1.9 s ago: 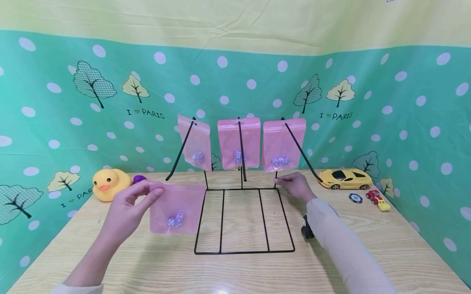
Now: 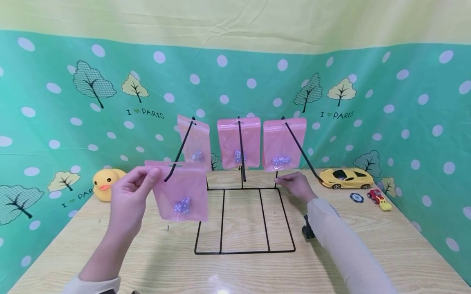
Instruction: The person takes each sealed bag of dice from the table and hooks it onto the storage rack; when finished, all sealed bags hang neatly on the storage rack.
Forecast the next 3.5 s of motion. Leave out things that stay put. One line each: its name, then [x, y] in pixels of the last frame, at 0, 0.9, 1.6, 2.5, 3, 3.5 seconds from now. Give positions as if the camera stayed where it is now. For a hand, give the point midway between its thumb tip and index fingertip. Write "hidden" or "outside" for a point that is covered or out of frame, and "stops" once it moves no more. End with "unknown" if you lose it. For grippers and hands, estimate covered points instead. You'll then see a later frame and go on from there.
pink sealed bag of dice: [180, 191] [188, 168] [190, 157] [194, 146] stops
left hand: [156, 172] [166, 150] [169, 140] [174, 130] stops

